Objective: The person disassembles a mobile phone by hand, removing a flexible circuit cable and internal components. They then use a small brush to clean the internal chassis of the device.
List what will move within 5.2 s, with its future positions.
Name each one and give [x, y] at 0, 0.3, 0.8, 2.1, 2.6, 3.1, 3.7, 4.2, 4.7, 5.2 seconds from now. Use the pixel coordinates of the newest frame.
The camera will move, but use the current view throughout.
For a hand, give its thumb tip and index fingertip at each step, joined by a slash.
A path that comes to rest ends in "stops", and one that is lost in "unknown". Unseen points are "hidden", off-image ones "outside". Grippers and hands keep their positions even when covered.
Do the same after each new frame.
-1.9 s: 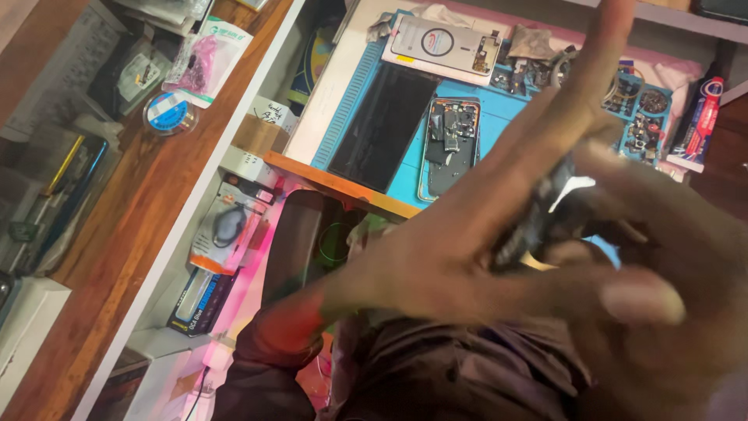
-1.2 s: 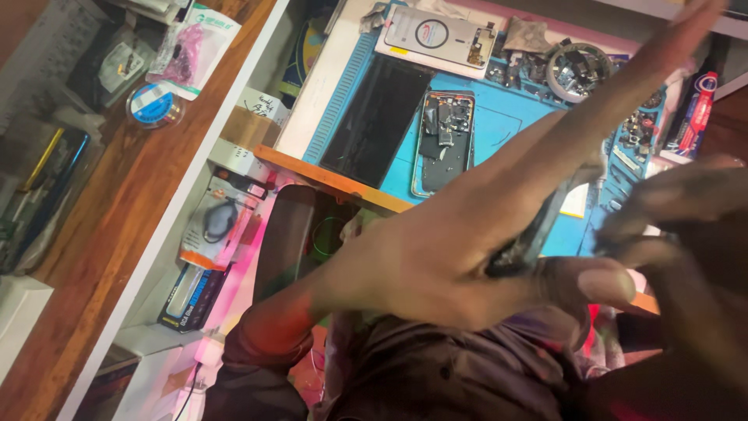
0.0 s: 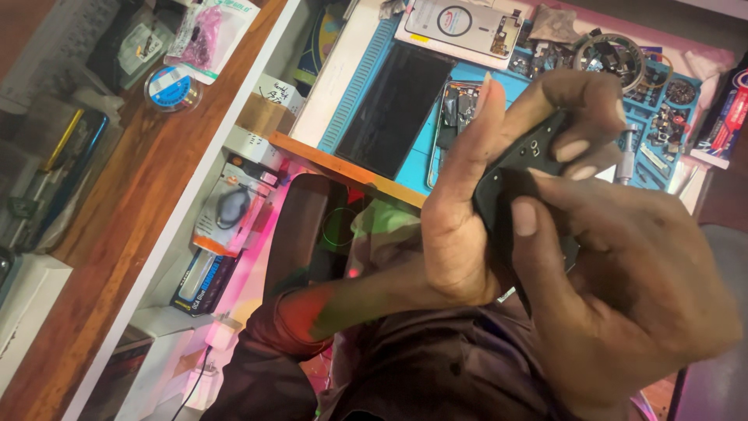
black phone chassis with circuit board: [520, 205] [526, 198] [517, 192] [517, 180] [522, 178] [513, 184] [596, 281] [592, 340] [606, 343] [504, 234]
left hand: [467, 90]/[582, 149] [467, 97]/[574, 150] [454, 111]/[560, 160] [488, 93]/[569, 159] [489, 94]/[567, 167] [481, 96]/[562, 156] [669, 306]/[690, 246] outside/[664, 384] [674, 411]/[654, 382] [487, 135]/[513, 137]
right hand: [528, 198]/[560, 181] [513, 214]/[542, 189] [500, 201]/[527, 187] [489, 204]/[517, 194] [497, 210]/[519, 196] [484, 216]/[511, 200] [739, 316]/[722, 300] outside outside [649, 216]/[602, 184]

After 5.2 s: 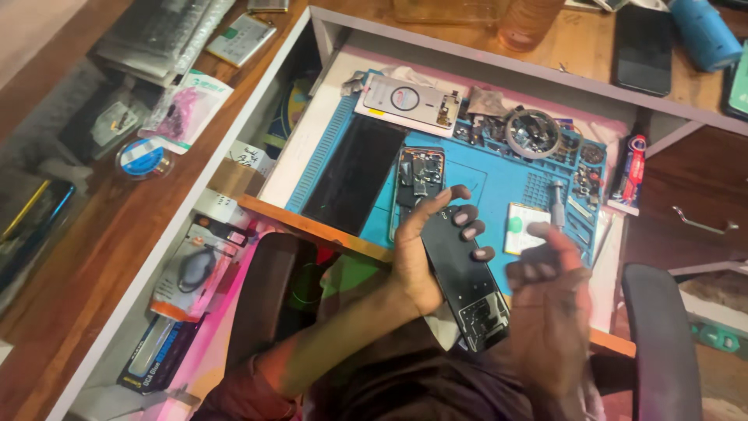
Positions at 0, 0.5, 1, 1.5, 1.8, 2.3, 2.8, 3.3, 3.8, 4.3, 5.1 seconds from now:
black phone chassis with circuit board: [465, 278] [449, 268] [439, 254] [435, 251] [434, 251] [435, 252] [436, 251] [437, 251] [441, 258] [444, 259] [447, 254]
left hand: [444, 195]/[465, 196] [410, 192]/[457, 202] [400, 192]/[454, 205] [399, 193]/[460, 206] [402, 195]/[461, 205] [401, 192]/[461, 200] [404, 193]/[465, 201] [407, 191]/[470, 202] [415, 190]/[478, 203] [421, 189]/[485, 205] [413, 190]/[481, 209]
right hand: [574, 257]/[537, 233] [446, 246]/[447, 222] [435, 241]/[442, 224] [436, 246]/[446, 227] [434, 249]/[444, 230] [429, 252]/[438, 236] [433, 251]/[444, 235] [434, 249]/[445, 234] [439, 245]/[452, 233] [443, 247]/[455, 235] [436, 252]/[447, 239]

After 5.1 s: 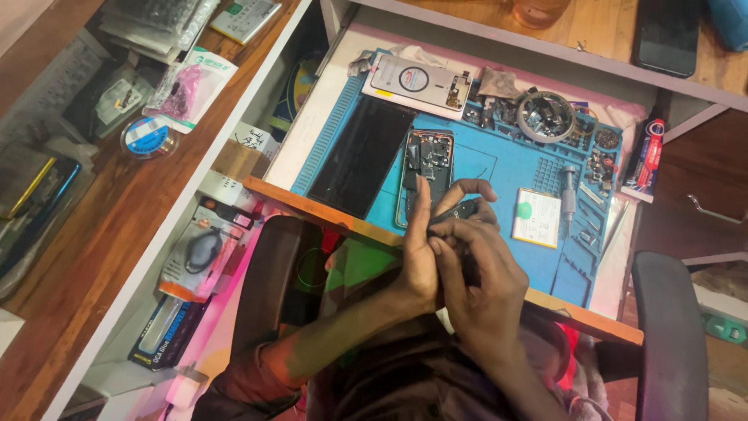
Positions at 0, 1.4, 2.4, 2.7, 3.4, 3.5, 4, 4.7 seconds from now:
black phone chassis with circuit board: [450, 243] [448, 244] [447, 244] [447, 244] [463, 270] [456, 261] [458, 263] [447, 267]
left hand: [415, 177]/[485, 197] [423, 178]/[489, 198] [425, 177]/[491, 199] [421, 176]/[489, 196] [427, 179]/[465, 180] [425, 170]/[469, 176] [430, 174]/[512, 179] [427, 173]/[517, 182]
right hand: [439, 241]/[450, 227] [448, 235]/[460, 225] [447, 236]/[459, 226] [447, 239]/[455, 228] [578, 217]/[559, 226] [572, 218]/[554, 225] [472, 227]/[485, 201] [460, 219]/[474, 201]

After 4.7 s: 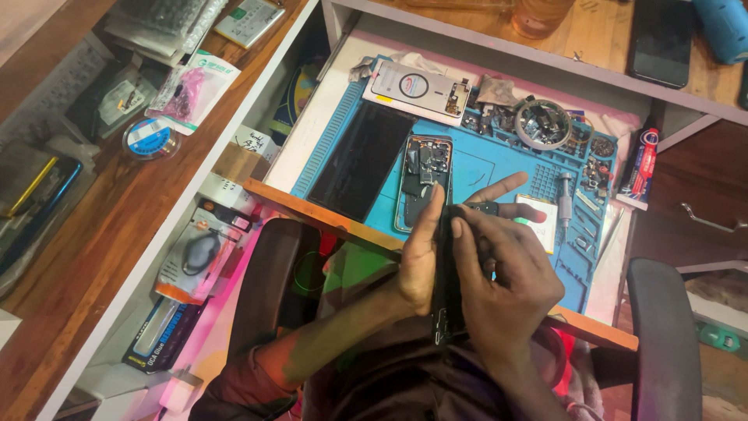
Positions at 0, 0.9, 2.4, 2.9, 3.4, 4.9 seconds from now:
left hand: [427, 178]/[516, 187] [439, 184]/[523, 193] [437, 180]/[522, 194] [441, 180]/[523, 193] [439, 170]/[525, 196] [444, 177]/[523, 200]
right hand: [460, 223]/[473, 205] [459, 227]/[471, 211] [462, 221]/[477, 205] [457, 227]/[467, 210] [449, 240]/[453, 220] [470, 233]/[469, 209]

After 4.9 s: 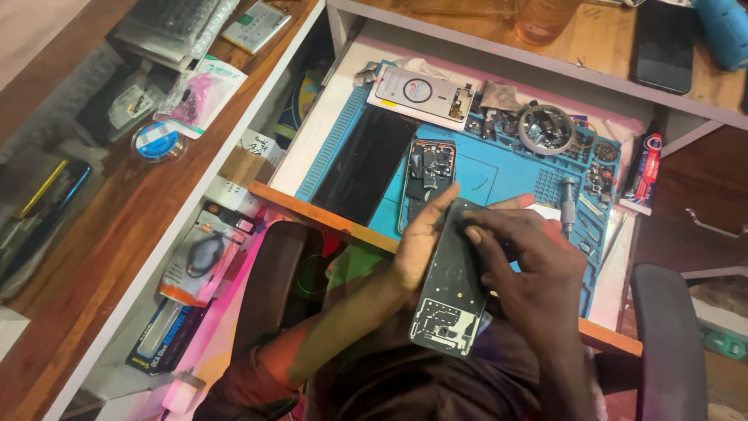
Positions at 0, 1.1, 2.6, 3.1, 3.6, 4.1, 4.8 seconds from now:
right hand: [472, 236]/[472, 212] [469, 231]/[473, 208] [460, 240]/[464, 219] [455, 231]/[462, 213] [454, 241]/[456, 221] [464, 230]/[470, 210] [460, 234]/[465, 212]

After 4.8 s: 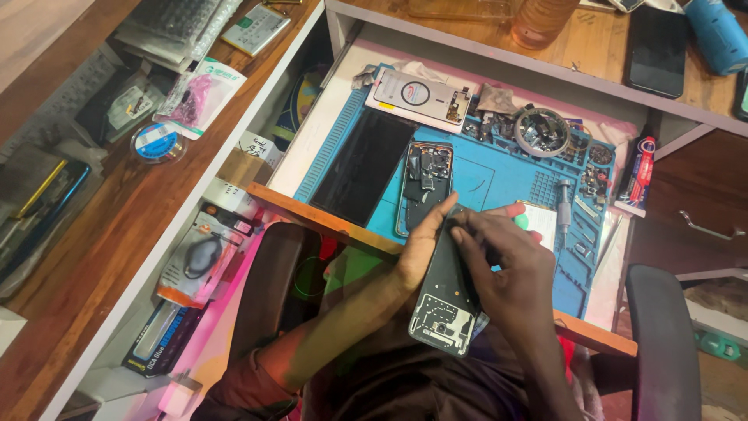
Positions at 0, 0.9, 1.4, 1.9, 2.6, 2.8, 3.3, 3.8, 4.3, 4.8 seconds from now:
black phone chassis with circuit board: [449, 281] [449, 281] [447, 282] [449, 281] [446, 282] [448, 281] [456, 270] [460, 246] stops
left hand: [450, 191]/[519, 213] [453, 189]/[523, 211] [452, 189]/[525, 212] [453, 190]/[522, 215] [447, 193]/[520, 214] [452, 192]/[520, 205] [457, 199]/[498, 184] [456, 188]/[469, 177] [453, 188]/[462, 175] [452, 190]/[463, 177]
right hand: [458, 235]/[463, 213] [461, 241]/[464, 219] [460, 236]/[466, 212] [462, 242]/[465, 220] [448, 254]/[446, 233] [460, 244]/[461, 222] [519, 229]/[501, 231] [478, 242]/[506, 238] [478, 245]/[509, 245] [478, 245]/[508, 247]

